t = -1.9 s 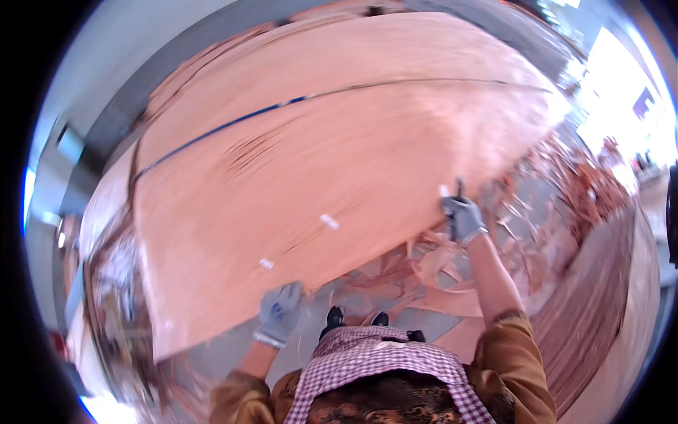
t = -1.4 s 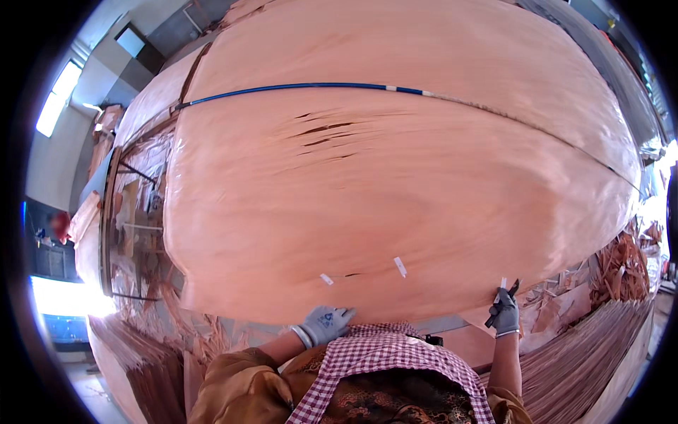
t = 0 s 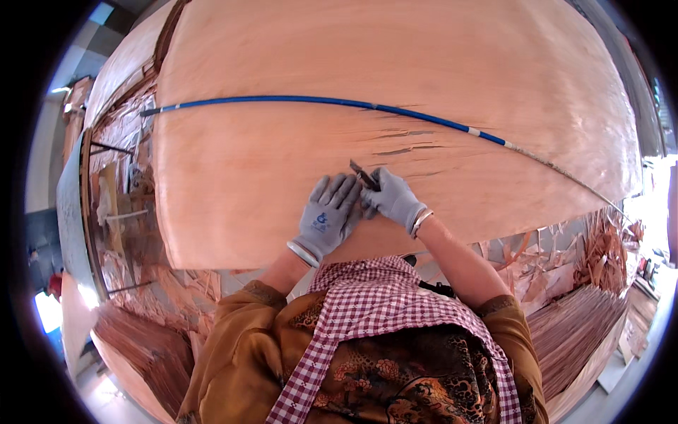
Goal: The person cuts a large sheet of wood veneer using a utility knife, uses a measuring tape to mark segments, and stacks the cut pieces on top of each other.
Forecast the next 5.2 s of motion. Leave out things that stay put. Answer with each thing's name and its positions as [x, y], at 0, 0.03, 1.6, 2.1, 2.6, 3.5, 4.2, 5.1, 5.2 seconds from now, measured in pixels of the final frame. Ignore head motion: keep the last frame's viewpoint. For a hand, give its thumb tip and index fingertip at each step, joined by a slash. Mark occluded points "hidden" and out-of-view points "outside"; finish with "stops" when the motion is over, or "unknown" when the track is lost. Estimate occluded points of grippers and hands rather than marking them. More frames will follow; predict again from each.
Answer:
black utility knife: [364, 176] [368, 178] [464, 308] [461, 292] [494, 310] [593, 352] [526, 85] [513, 176] [510, 171]
triangular veneer scrap: [527, 306] [527, 306] [527, 306] [500, 285] [511, 289] [625, 227] [456, 121] [378, 119] [378, 128]
left hand: [356, 212]/[355, 184] [357, 213]/[357, 185] [552, 190]/[561, 173] [559, 209]/[566, 191] [560, 205]/[566, 187] [533, 132]/[527, 132] [312, 127]/[309, 115] [298, 109]/[291, 99] [296, 120]/[287, 107]
right hand: [364, 192]/[371, 191] [364, 195]/[372, 193] [464, 302]/[461, 301] [470, 286]/[467, 286] [492, 306]/[496, 304] [594, 352]/[596, 356] [536, 103]/[520, 95] [499, 186]/[503, 161] [498, 178]/[503, 163]

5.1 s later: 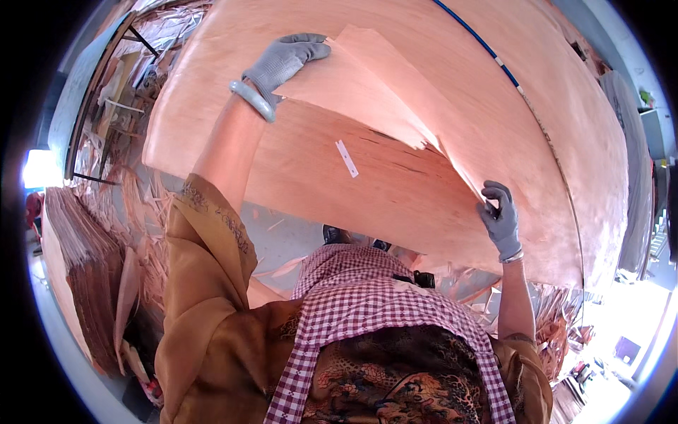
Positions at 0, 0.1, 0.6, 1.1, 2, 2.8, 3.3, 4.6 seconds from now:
black utility knife: [489, 206] [488, 203] [470, 169] [326, 104] [362, 150] [525, 180] [324, 94] [483, 133]
triangular veneer scrap: [387, 95] [383, 106] [386, 132] stops
left hand: [323, 56]/[321, 48] [317, 65]/[314, 55] [286, 119]/[285, 98] [315, 120]/[306, 95] [310, 120]/[303, 96] [391, 139]/[396, 116] stops
right hand: [473, 210]/[486, 188] [475, 204]/[485, 192] [466, 185]/[463, 173] [330, 116]/[345, 121] [372, 167]/[385, 168] [528, 185]/[529, 180] [344, 95]/[346, 93] [489, 142]/[489, 133]

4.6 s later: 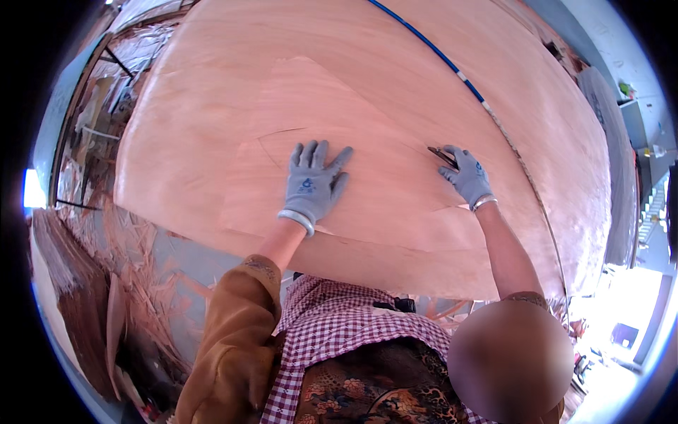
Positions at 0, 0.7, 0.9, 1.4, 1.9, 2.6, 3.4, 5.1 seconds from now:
black utility knife: [444, 158] [417, 131] [407, 161] [384, 170] [420, 161] [221, 84] [171, 86] hidden
triangular veneer scrap: [344, 164] [344, 164] [338, 165] [234, 199] [222, 308] [222, 308] hidden hidden
left hand: [344, 174]/[348, 149] [345, 174]/[348, 150] [339, 176]/[342, 152] [287, 181]/[266, 153] [238, 358]/[230, 352] [188, 333]/[191, 330] [108, 239]/[111, 237] [177, 0]/[177, 3]
right hand: [450, 167]/[451, 157] [424, 141]/[428, 140] [403, 185]/[404, 179] [386, 186]/[388, 182] [416, 172]/[422, 172] [213, 93]/[218, 86] [162, 99]/[171, 99] unknown

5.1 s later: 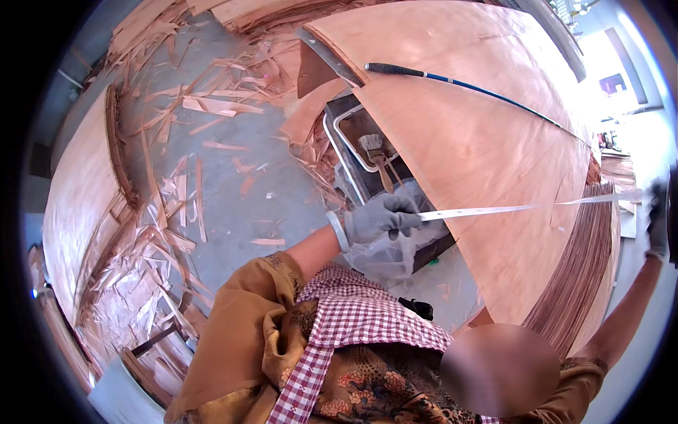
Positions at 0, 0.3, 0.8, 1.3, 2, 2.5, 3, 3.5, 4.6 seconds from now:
black utility knife: [657, 201] [427, 205] [390, 177] [371, 164] [387, 288] [489, 376] [526, 366] [553, 316] [543, 210]
long white tape strip: [524, 207] [436, 194] [452, 223] [450, 216] [476, 322] [482, 371] [531, 335] [553, 316] [549, 236]
left hand: [419, 223]/[416, 225] [351, 249]/[346, 252] [339, 134]/[339, 135] [308, 133]/[310, 131] [307, 318]/[302, 312] [483, 363]/[478, 363] [544, 298]/[540, 303] [557, 315]/[553, 319] [538, 224]/[539, 213]
right hand: [657, 195]/[655, 184] [424, 216]/[419, 212] [377, 179]/[374, 175] [361, 175]/[357, 171] [384, 299]/[377, 281] [484, 382]/[482, 374] [522, 368]/[521, 367] [551, 321]/[551, 313] [542, 219]/[542, 219]

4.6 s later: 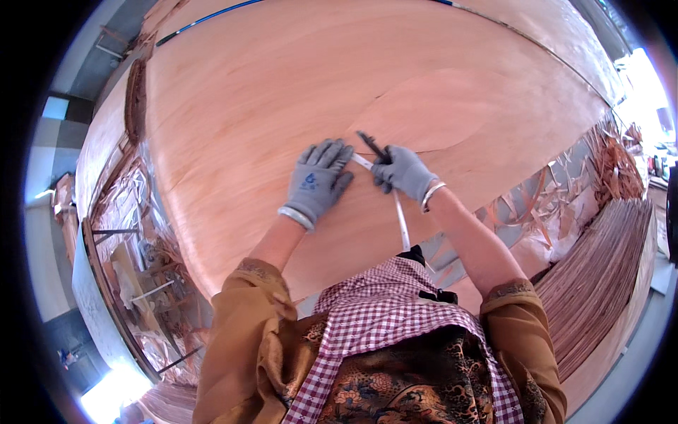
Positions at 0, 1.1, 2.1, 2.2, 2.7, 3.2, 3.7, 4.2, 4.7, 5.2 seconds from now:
black utility knife: [374, 147] [382, 94] [512, 77] [510, 77] [504, 102] [507, 157] [372, 286] [272, 323] [193, 238] [194, 258]
large wood veneer sheet: [371, 106] [371, 106] [371, 106] [371, 106] [371, 106] [371, 106] [371, 106] [371, 106] [336, 115] [287, 105]
long white tape strip: [400, 215] [426, 178] [503, 149] [506, 148] [515, 162] [496, 160] [348, 283] [191, 325] hidden hidden
left hand: [346, 173]/[348, 148] [374, 132]/[372, 105] [488, 91]/[490, 74] [494, 94]/[496, 77] [477, 104]/[479, 84] [477, 142]/[483, 124] [341, 284]/[348, 286] [135, 300]/[141, 302] [155, 252]/[161, 250] [192, 189]/[195, 181]
right hand: [373, 168]/[377, 168] [381, 112]/[387, 116] [507, 88]/[508, 92] [506, 90]/[507, 94] [502, 115]/[502, 120] [503, 174]/[501, 172] [354, 298]/[356, 286] [268, 332]/[264, 325] [198, 250]/[199, 241] [190, 265]/[197, 260]

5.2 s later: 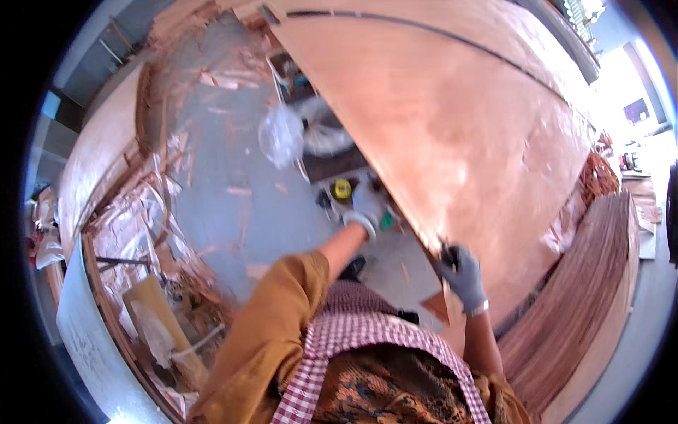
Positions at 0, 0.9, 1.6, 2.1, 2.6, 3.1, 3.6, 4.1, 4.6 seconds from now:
black utility knife: [446, 253] [375, 175] [400, 232] [358, 336] [299, 294] [290, 286] [298, 294] [359, 350] [434, 421]
large wood veneer sheet: [498, 132] [461, 57] [471, 74] [497, 83] [509, 110] [512, 115] [515, 118] [515, 128] [543, 270]
long blue rod: [519, 69] [495, 37] [534, 122] [547, 186] [421, 34] [371, 8] outside [387, 305] outside
left hand: [392, 187]/[389, 180] [314, 21]/[316, 19] [294, 42]/[299, 45] [363, 68]/[366, 66] [383, 73]/[388, 68] [385, 80]/[380, 53] [378, 62]/[381, 57] [358, 74]/[367, 78] [421, 331]/[424, 336]
right hand: [441, 262]/[449, 255] [357, 175]/[357, 172] [395, 225]/[390, 217] [353, 321]/[349, 325] [290, 282]/[297, 283] [279, 275]/[288, 273] [288, 291]/[297, 284] [343, 343]/[371, 339] outside/[433, 408]

